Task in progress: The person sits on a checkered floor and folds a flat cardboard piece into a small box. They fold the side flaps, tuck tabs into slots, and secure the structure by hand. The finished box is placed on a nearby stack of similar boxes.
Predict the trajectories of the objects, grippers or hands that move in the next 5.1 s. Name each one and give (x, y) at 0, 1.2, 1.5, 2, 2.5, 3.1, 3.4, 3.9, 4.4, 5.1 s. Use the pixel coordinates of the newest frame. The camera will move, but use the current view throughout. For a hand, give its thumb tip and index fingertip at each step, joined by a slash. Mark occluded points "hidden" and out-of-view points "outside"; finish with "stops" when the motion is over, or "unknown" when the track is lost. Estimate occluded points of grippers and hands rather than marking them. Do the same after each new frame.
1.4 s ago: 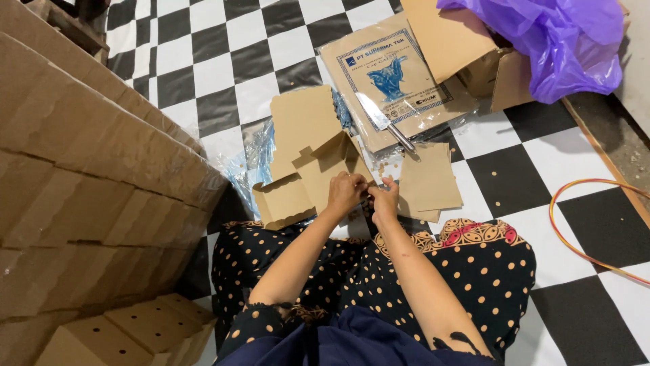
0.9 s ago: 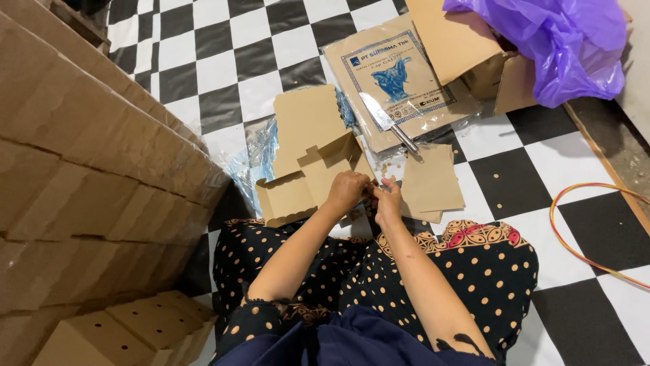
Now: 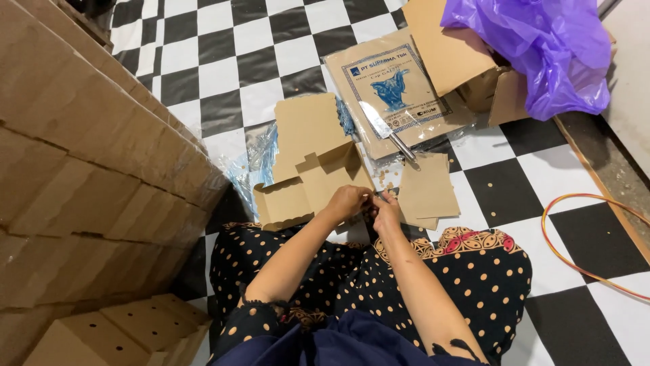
left hand: (367, 198)/(371, 196) (368, 197)/(368, 196) (362, 195)/(364, 191) (327, 189)/(325, 181) (312, 212)/(305, 214) (341, 215)/(336, 211) (331, 214)/(333, 205) (338, 212)/(338, 202) (341, 214)/(339, 204) (339, 203)/(340, 193)
right hand: (373, 196)/(384, 191) (367, 202)/(387, 194) (361, 205)/(374, 185) (359, 197)/(366, 196) (361, 210)/(363, 207) (339, 216)/(341, 214) (345, 210)/(351, 200) (339, 208)/(353, 196) (343, 207)/(352, 199) (349, 214)/(351, 191)

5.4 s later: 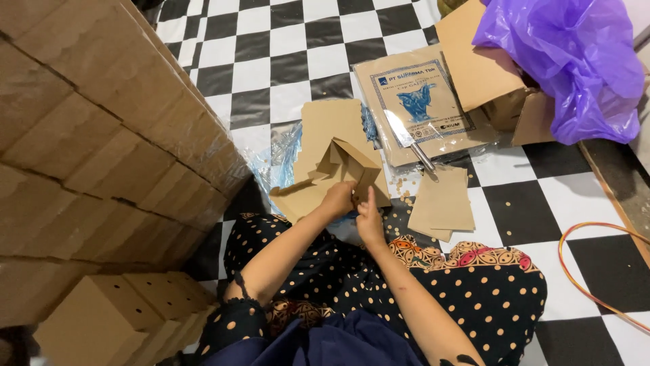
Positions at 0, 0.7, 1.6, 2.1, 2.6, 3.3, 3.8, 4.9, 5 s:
small brown folding cardboard box: (331, 183) (338, 174) (339, 177) (354, 203) (363, 208) (353, 211) (351, 186) (332, 197) (331, 202)
left hand: (354, 201)/(355, 193) (346, 200)/(348, 203) (329, 206)/(320, 207) (319, 204)/(322, 200) (326, 212)/(327, 208) (318, 206)/(321, 204) (369, 213)/(353, 202) (366, 218)/(361, 203) (361, 216)/(355, 213)
right hand: (362, 216)/(372, 185) (361, 207)/(362, 205) (335, 216)/(339, 216) (329, 224)/(336, 217) (340, 214)/(340, 213) (383, 203)/(392, 195) (383, 203)/(386, 211) (363, 213)/(367, 195) (361, 210)/(367, 197)

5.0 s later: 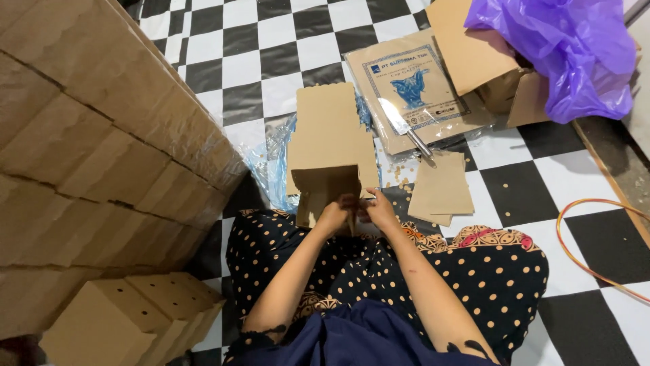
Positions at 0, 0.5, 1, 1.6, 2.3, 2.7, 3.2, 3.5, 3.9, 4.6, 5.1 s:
left hand: (358, 211)/(352, 208) (352, 222)/(346, 212) (351, 215)/(351, 213) (356, 211)/(353, 209) (352, 214)/(353, 207) (367, 212)/(364, 209) (370, 216)/(357, 209) (349, 216)/(350, 216) (363, 210)/(361, 195) (350, 206)/(345, 209) (352, 208)/(348, 213)
right hand: (358, 204)/(362, 191) (361, 211)/(369, 195) (362, 217)/(367, 199) (359, 214)/(359, 205) (354, 215)/(356, 208) (350, 215)/(358, 213) (363, 208)/(365, 203) (365, 205)/(361, 201) (364, 207)/(364, 198) (360, 209)/(365, 202) (358, 209)/(369, 200)

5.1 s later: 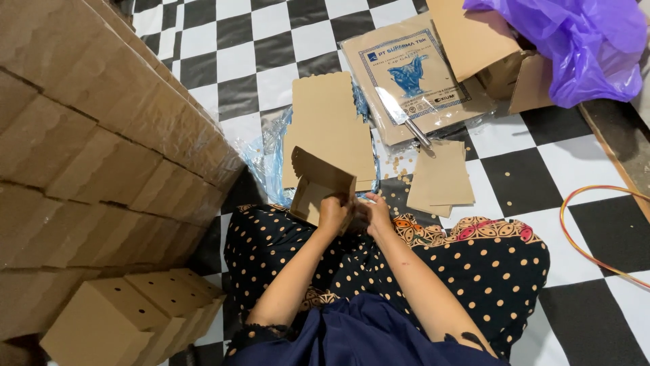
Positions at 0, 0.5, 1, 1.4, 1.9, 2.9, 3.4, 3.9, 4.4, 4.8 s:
small brown folding cardboard box: (324, 189) (327, 192) (324, 190) (326, 192) (327, 193) (322, 196) (333, 173) (319, 173) stops
left hand: (350, 202)/(347, 206) (351, 203)/(350, 204) (347, 204)/(345, 206) (344, 208)/(342, 210) (357, 207)/(354, 200) (346, 206)/(345, 212) (341, 188)/(347, 185) (347, 186)/(338, 178) (347, 189)/(347, 189) (346, 187)/(344, 183)
right hand: (357, 202)/(368, 193) (356, 204)/(367, 192) (357, 202)/(362, 191) (364, 203)/(368, 193) (358, 207)/(365, 190) (357, 203)/(357, 198) (351, 193)/(362, 171) (358, 195)/(355, 186) (353, 187)/(353, 188) (351, 189)/(355, 188)

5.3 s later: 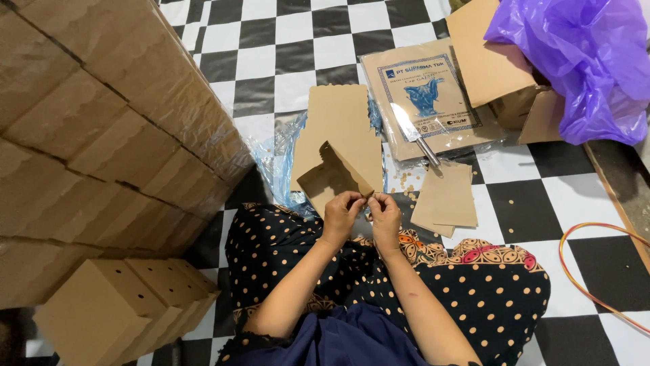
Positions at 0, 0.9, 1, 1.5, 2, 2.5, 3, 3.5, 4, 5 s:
small brown folding cardboard box: (333, 182) (332, 185) (330, 187) (331, 186) (336, 185) (335, 189) (337, 188) (335, 186) (342, 183) (355, 218)
left hand: (364, 200)/(361, 198) (359, 199)/(361, 197) (361, 200)/(361, 199) (362, 200)/(363, 196) (363, 197)/(362, 195) (367, 201)/(367, 199) (372, 197)/(371, 195) (363, 190)/(364, 189) (370, 191)/(369, 186) (324, 207)/(319, 217)
right hand: (370, 198)/(370, 201) (367, 198)/(369, 201) (368, 199)/(369, 201) (371, 199)/(374, 199) (371, 198)/(373, 198) (376, 198)/(376, 198) (376, 195)/(379, 198) (374, 195)/(375, 194) (373, 194)/(383, 188) (387, 196)/(378, 181)

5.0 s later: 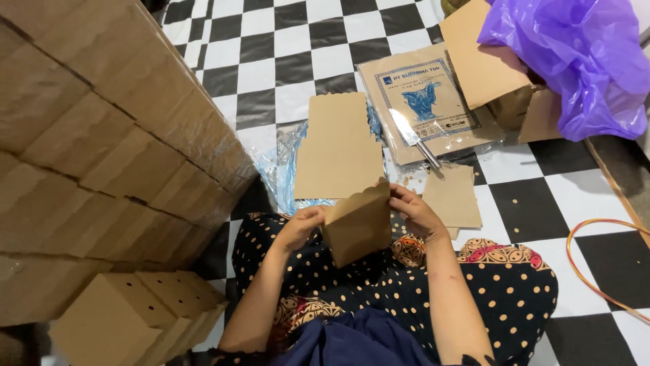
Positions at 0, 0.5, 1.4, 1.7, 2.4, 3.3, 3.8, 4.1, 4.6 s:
small brown folding cardboard box: (357, 224) (363, 205) (372, 188) (341, 199) (334, 157) (332, 185) (331, 183) (332, 188) (330, 180)
left hand: (326, 214)/(323, 224) (338, 190)/(334, 176) (358, 212)/(355, 204) (358, 210)/(352, 209) (356, 202)/(351, 201) (367, 219)/(362, 207) stops
right hand: (388, 201)/(379, 187) (378, 199)/(378, 189) (363, 214)/(361, 208) (367, 209)/(361, 210) (365, 200)/(372, 187) (376, 219)/(374, 197) (375, 218)/(378, 198) (374, 214)/(378, 199) (371, 214)/(372, 206)

